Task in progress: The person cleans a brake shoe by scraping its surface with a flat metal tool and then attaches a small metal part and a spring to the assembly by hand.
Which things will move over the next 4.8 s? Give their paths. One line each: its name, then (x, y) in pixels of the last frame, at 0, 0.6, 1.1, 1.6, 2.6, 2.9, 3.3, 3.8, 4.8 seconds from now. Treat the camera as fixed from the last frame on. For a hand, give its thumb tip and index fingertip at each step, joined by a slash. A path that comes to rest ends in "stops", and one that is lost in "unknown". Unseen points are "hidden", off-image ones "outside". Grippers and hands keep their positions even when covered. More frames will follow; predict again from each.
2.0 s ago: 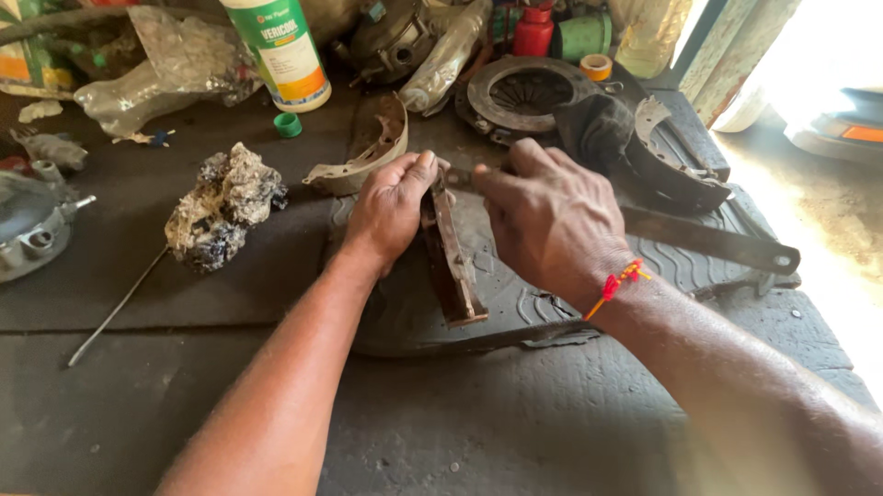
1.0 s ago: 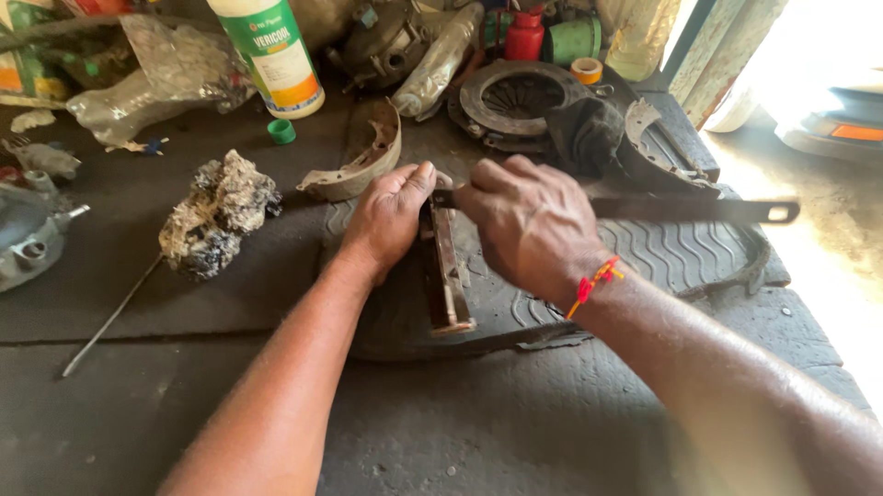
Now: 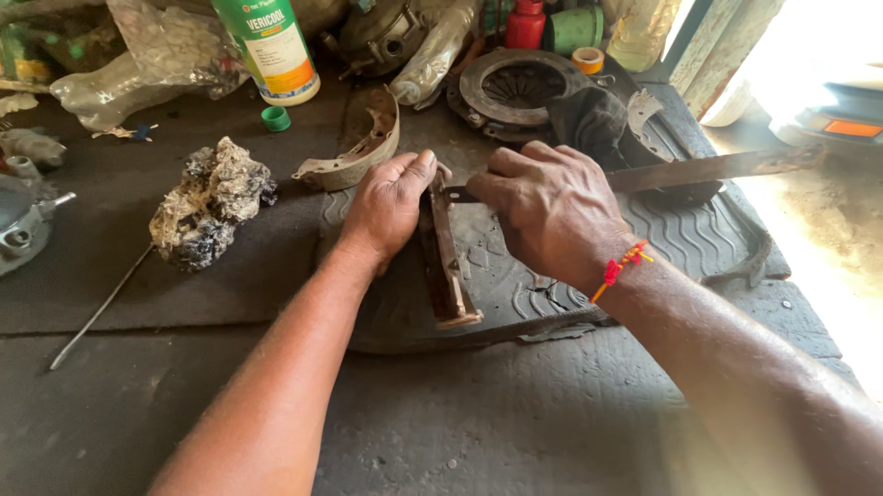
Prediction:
long flat metal blade: (635, 179) (587, 138) (551, 107) (501, 60) (489, 69) (495, 60) (471, 67) (472, 80) (460, 98)
left hand: (434, 154)/(446, 178) (430, 153)/(446, 179) (431, 156)/(446, 176) (430, 149)/(441, 175) (428, 147)/(442, 173) (430, 147)/(441, 174) (428, 148)/(444, 170) (426, 147)/(442, 166) (426, 136)/(442, 138)
right hand: (507, 210)/(481, 188) (606, 80)/(606, 73) (548, 179)/(544, 155) (467, 143)/(485, 99) (455, 156)/(473, 117) (456, 148)/(473, 97) (451, 163)/(452, 110) (457, 168)/(460, 122) (456, 173)/(463, 139)

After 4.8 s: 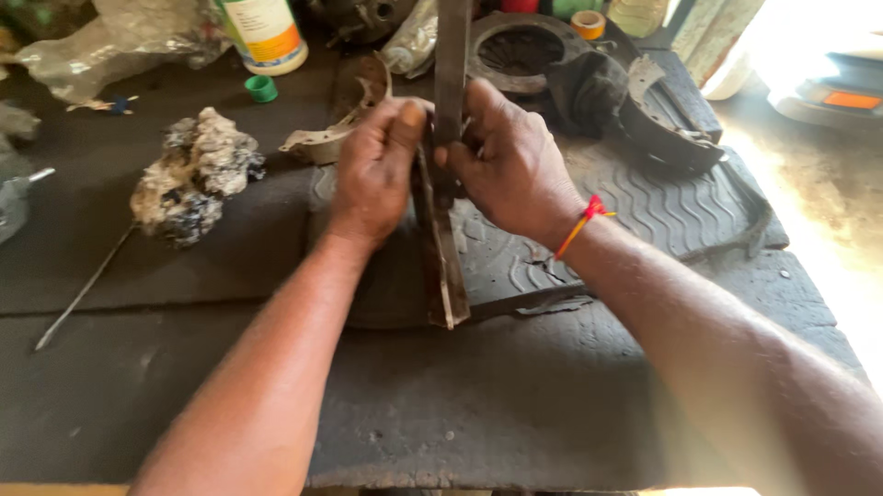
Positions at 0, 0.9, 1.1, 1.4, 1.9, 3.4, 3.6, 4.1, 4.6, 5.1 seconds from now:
rusty brake shoe: (435, 223) (432, 201) (433, 199) (429, 193) (437, 189) (438, 176) stops
long flat metal blade: (450, 66) (461, 64) (455, 70) (444, 71) (460, 73) (479, 64) (489, 73) (489, 71) (482, 74) (489, 69)
left hand: (415, 107)/(431, 111) (414, 108)/(415, 89) (414, 108)/(414, 89) (419, 110)/(418, 87) (446, 147)/(426, 81) (447, 152)/(422, 83) (446, 150)/(421, 81) (444, 147)/(424, 82) stops
right hand: (447, 147)/(454, 111) (447, 163)/(439, 111) (450, 172)/(439, 118) (445, 171)/(443, 123) (456, 172)/(447, 122) (468, 156)/(470, 95) (469, 169)/(472, 117) (469, 164)/(471, 110) (474, 172)/(470, 113) (472, 169)/(471, 123)

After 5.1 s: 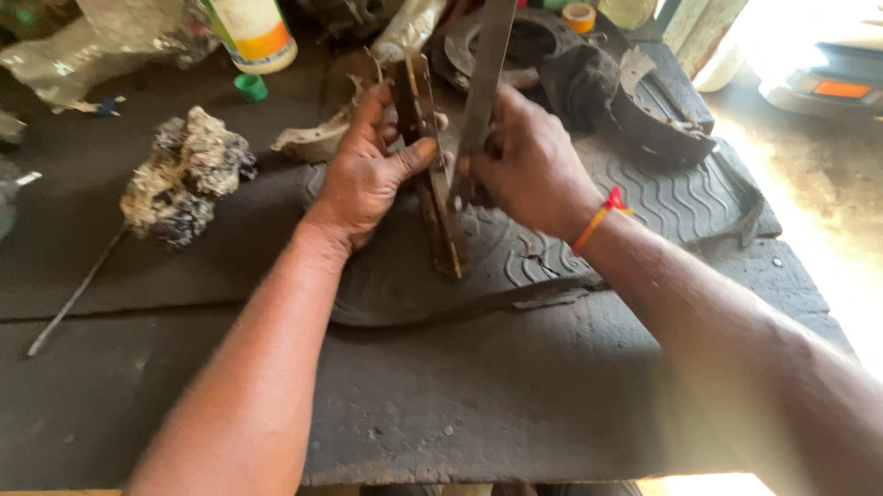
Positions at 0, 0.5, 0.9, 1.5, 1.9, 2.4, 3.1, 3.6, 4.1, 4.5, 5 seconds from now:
long flat metal blade: (486, 69) (472, 81) (474, 75) (479, 77) (461, 71) (464, 55) (456, 72) (463, 78) (459, 87) (465, 82) (669, 268)
right hand: (470, 168)/(468, 122) (467, 165)/(460, 128) (456, 163)/(459, 111) (466, 167)/(474, 127) (459, 170)/(457, 133) (453, 142)/(461, 101) (459, 168)/(447, 119) (459, 174)/(451, 128) (460, 180)/(448, 130) (466, 174)/(458, 136) (491, 233)/(496, 225)

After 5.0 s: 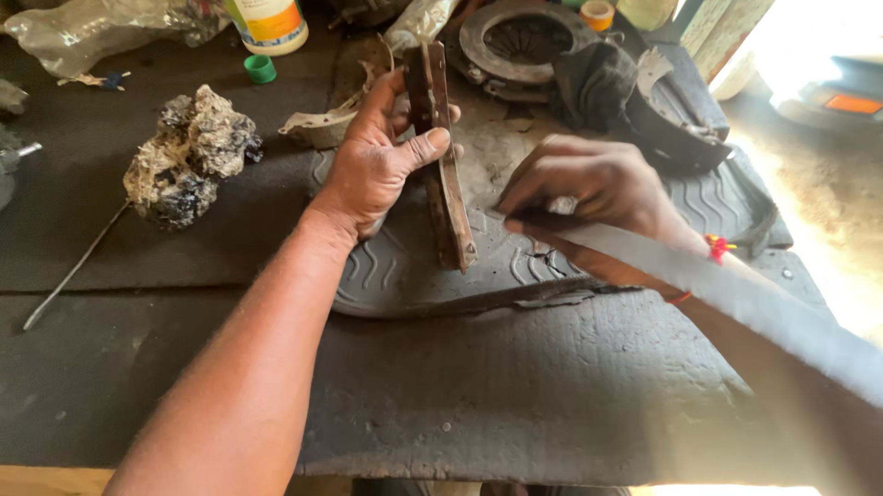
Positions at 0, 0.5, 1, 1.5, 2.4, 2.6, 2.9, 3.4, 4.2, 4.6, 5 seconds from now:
long flat metal blade: (690, 276) (668, 254) (681, 276) (667, 294) (637, 315) (635, 311) (640, 310) (655, 327) (585, 350) (577, 351) (594, 334)
right hand: (503, 230)/(509, 223) (504, 256)/(512, 246) (508, 249)/(510, 244) (515, 248)/(502, 234) (509, 243)/(502, 230) (509, 243)/(499, 230) (511, 240)/(499, 226) (504, 248)/(500, 234) (508, 267)/(494, 245) (504, 257)/(488, 237) (511, 248)/(491, 226)

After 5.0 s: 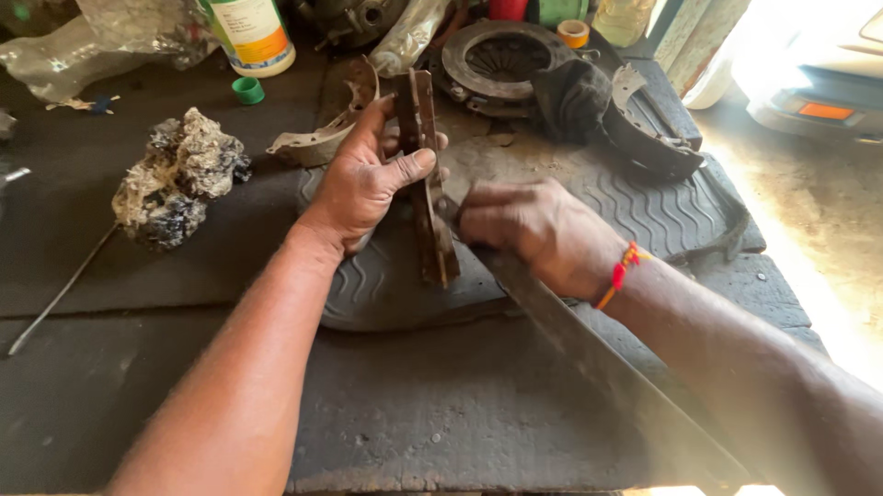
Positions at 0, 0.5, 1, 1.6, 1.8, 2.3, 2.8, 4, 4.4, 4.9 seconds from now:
rusty brake shoe: (428, 183) (419, 185) (419, 184) (418, 177) (396, 153) (379, 139) (378, 149) (408, 187) (402, 185) (399, 174)
long flat metal blade: (573, 338) (607, 345) (595, 328) (686, 230) (707, 218) (640, 297) (509, 364) stops
dark cloth rag: (571, 101) (571, 101) (571, 101) (571, 101) (571, 101) (571, 101) (571, 101) (422, 108) (411, 170) (415, 192)
left hand: (427, 157)/(419, 103) (425, 156)/(416, 103) (425, 157)/(415, 106) (420, 140)/(404, 81) (415, 132)/(396, 68) (372, 114)/(340, 73) (370, 128)/(348, 98) (401, 144)/(397, 110) (395, 141)/(385, 108) (396, 138)/(386, 106)
right hand: (491, 258)/(471, 237) (478, 261)/(474, 250) (490, 250)/(478, 240) (518, 168)/(524, 158) (533, 152)/(544, 139) (509, 194)/(500, 178) (537, 182)/(514, 175) (441, 124)/(425, 75) (437, 167)/(413, 146) (462, 210)/(429, 199)

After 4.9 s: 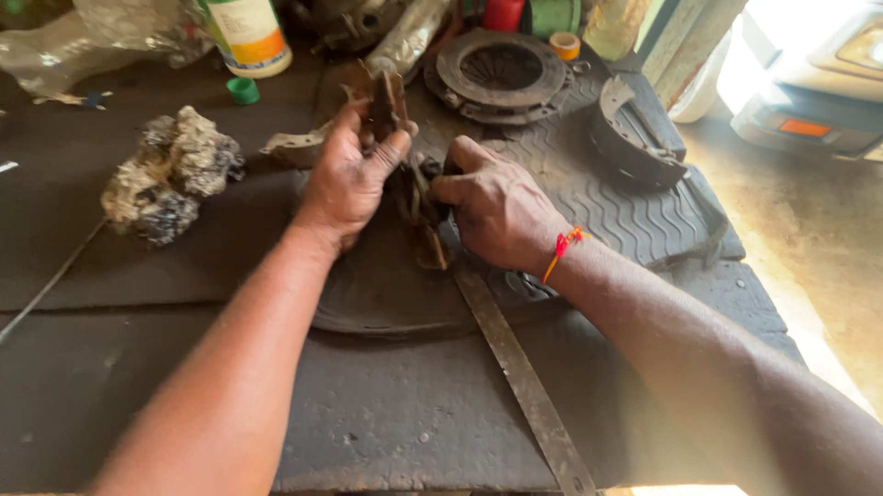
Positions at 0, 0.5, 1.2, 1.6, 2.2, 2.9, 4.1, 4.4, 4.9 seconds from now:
long flat metal blade: (513, 361) (513, 361) (513, 361) (513, 361) (513, 361) (513, 361) (576, 288) (587, 184) (612, 227)
dark cloth rag: (425, 190) (441, 189) (433, 182) (432, 181) (437, 205) (451, 181) (576, 149) stops
left hand: (408, 137)/(398, 106) (410, 136)/(399, 104) (411, 134)/(399, 101) (409, 133)/(399, 103) (407, 143)/(396, 110) (402, 141)/(385, 103) (393, 124)/(373, 94) (399, 126)/(379, 89) (407, 127)/(378, 76)
right hand: (469, 209)/(438, 198) (420, 211)/(434, 189) (427, 202)/(438, 188) (430, 202)/(433, 184) (442, 216)/(432, 188) (481, 187)/(458, 169) (500, 247)/(489, 192) (518, 175)/(487, 151) (499, 194)/(487, 180)

